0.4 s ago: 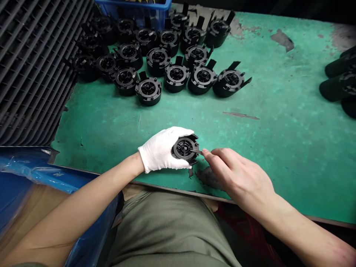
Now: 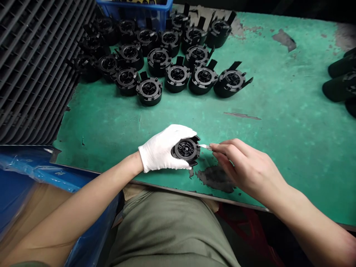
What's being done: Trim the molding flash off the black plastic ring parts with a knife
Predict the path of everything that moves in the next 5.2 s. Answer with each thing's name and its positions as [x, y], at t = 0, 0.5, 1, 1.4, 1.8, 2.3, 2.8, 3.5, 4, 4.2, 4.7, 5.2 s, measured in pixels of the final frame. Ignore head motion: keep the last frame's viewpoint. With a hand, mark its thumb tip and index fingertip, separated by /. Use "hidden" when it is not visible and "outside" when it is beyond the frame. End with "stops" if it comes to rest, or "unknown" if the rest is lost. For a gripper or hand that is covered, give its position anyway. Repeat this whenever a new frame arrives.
black plastic ring part: [186, 150] [185, 147] [190, 150] [191, 150] [190, 150] [190, 149] [190, 149] [189, 149] [184, 157] stops
slim trimming knife: [214, 148] [219, 141] [218, 138] [219, 138] [219, 137] [222, 136] [220, 136] [219, 138] [217, 164] [213, 171] [206, 162] [205, 163]
left hand: [191, 170]/[196, 135] [183, 152]/[183, 116] [191, 168]/[202, 124] [191, 168]/[203, 126] [191, 169]/[203, 127] [191, 170]/[202, 127] [191, 169]/[198, 121] [190, 168]/[199, 124] [192, 182]/[181, 151] [188, 181]/[173, 160] [192, 180]/[182, 137] [192, 181]/[183, 137]
right hand: [217, 154]/[214, 149] [223, 145]/[214, 137] [214, 143]/[201, 144] [213, 143]/[199, 145] [213, 142]/[198, 144] [216, 143]/[200, 147] [214, 142]/[204, 140] [213, 141]/[201, 144] [217, 168]/[214, 163] [211, 174]/[208, 168] [209, 168]/[205, 164] [210, 169]/[204, 165]

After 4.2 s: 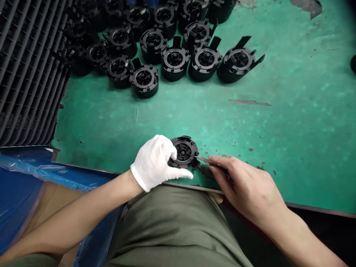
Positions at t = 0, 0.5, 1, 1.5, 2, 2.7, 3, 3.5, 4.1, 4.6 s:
black plastic ring part: [184, 153] [185, 154] [185, 153] [185, 153] [185, 154] [177, 143] [173, 142] [173, 141] [163, 130] [177, 130]
slim trimming knife: [216, 165] [208, 156] [208, 157] [209, 155] [208, 154] [225, 139] [215, 142] [207, 145] [221, 133] [206, 136]
left hand: [190, 176]/[173, 155] [194, 175]/[182, 130] [194, 175]/[182, 130] [193, 175]/[183, 130] [194, 176]/[183, 130] [169, 147]/[163, 115] [179, 170]/[170, 120] [181, 162]/[174, 120] [164, 137]/[145, 112] [183, 146]/[172, 114]
right hand: [214, 168]/[211, 162] [211, 162]/[207, 158] [213, 163]/[207, 158] [220, 164]/[206, 158] [224, 161]/[208, 158] [222, 146]/[218, 137] [215, 148]/[209, 141] [209, 150]/[200, 141] [215, 139]/[209, 129] [205, 140]/[202, 130]

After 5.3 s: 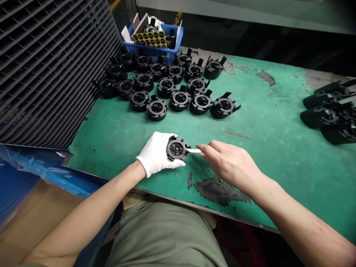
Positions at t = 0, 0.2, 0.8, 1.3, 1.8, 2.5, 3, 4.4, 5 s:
black plastic ring part: [177, 150] [180, 153] [189, 148] [185, 146] [185, 147] [182, 148] [181, 148] [185, 159] [185, 160]
slim trimming knife: [204, 152] [230, 127] [214, 148] [211, 154] [230, 132] [210, 153] [220, 131] [206, 159] [207, 157]
left hand: [184, 166]/[177, 140] [183, 171]/[185, 141] [192, 160]/[186, 129] [191, 161]/[183, 132] [184, 162]/[187, 130] [183, 160]/[182, 128] [182, 162]/[185, 131] [184, 176]/[190, 145] [186, 175]/[192, 149]
right hand: [205, 149]/[203, 145] [226, 131]/[223, 124] [213, 150]/[207, 142] [211, 157]/[206, 149] [229, 136]/[225, 129] [212, 153]/[206, 148] [221, 135]/[218, 129] [213, 162]/[203, 153] [219, 159]/[201, 154]

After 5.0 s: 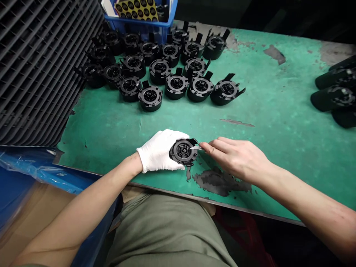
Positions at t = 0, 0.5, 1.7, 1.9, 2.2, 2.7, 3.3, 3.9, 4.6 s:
slim trimming knife: [207, 148] [216, 139] [209, 147] [209, 147] [208, 147] [209, 147] [210, 147] [210, 149] [210, 154]
right hand: [220, 150]/[201, 145] [211, 142]/[197, 146] [223, 149]/[205, 143] [220, 148]/[203, 143] [221, 148]/[203, 144] [225, 150]/[205, 144] [226, 153]/[205, 145] [226, 152]/[205, 144] [223, 153]/[204, 148]

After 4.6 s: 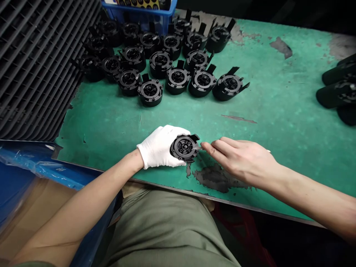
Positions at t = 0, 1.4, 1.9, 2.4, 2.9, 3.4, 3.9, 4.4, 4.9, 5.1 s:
black plastic ring part: [185, 148] [184, 146] [185, 148] [188, 150] [204, 156] [194, 158] [191, 158] stops
slim trimming knife: [211, 150] [206, 149] [220, 144] [215, 146] [222, 155] [223, 161] [229, 153] [222, 159] [217, 159] [218, 159]
left hand: [186, 161]/[191, 136] [188, 165]/[186, 133] [188, 166]/[190, 133] [186, 163]/[198, 137] [181, 152]/[196, 139] [198, 176]/[201, 141] [189, 169]/[202, 144] [188, 171]/[201, 144] stops
right hand: [225, 149]/[206, 144] [215, 151]/[205, 147] [221, 149]/[211, 140] [215, 149]/[209, 143] [228, 157]/[207, 147] [227, 159]/[209, 149] [231, 157]/[212, 147] [224, 162]/[209, 149] [219, 160]/[207, 154] [221, 161]/[208, 155]

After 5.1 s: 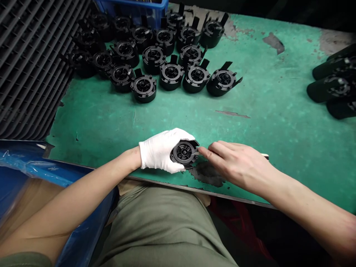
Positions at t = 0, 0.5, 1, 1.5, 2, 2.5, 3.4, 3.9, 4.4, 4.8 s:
black plastic ring part: [185, 153] [185, 153] [184, 153] [186, 143] [186, 145] [187, 144] [180, 143] stops
slim trimming knife: [211, 154] [211, 154] [214, 145] [211, 148] [210, 151] [210, 153] [211, 155] [197, 156] stops
left hand: [182, 166]/[193, 141] [184, 166]/[194, 142] [183, 166]/[194, 142] [188, 166]/[191, 123] [184, 158]/[191, 124] [184, 158]/[192, 126] [187, 161]/[178, 126] [194, 157]/[177, 133] [190, 151]/[179, 143] [193, 152]/[180, 142]
right hand: [214, 155]/[202, 149] [213, 155]/[202, 149] [215, 147]/[204, 146] [211, 154]/[205, 145] [220, 154]/[206, 145] [222, 156]/[206, 148] [211, 159]/[205, 149] [197, 161]/[195, 151] [198, 160]/[195, 152] [198, 159]/[196, 151]

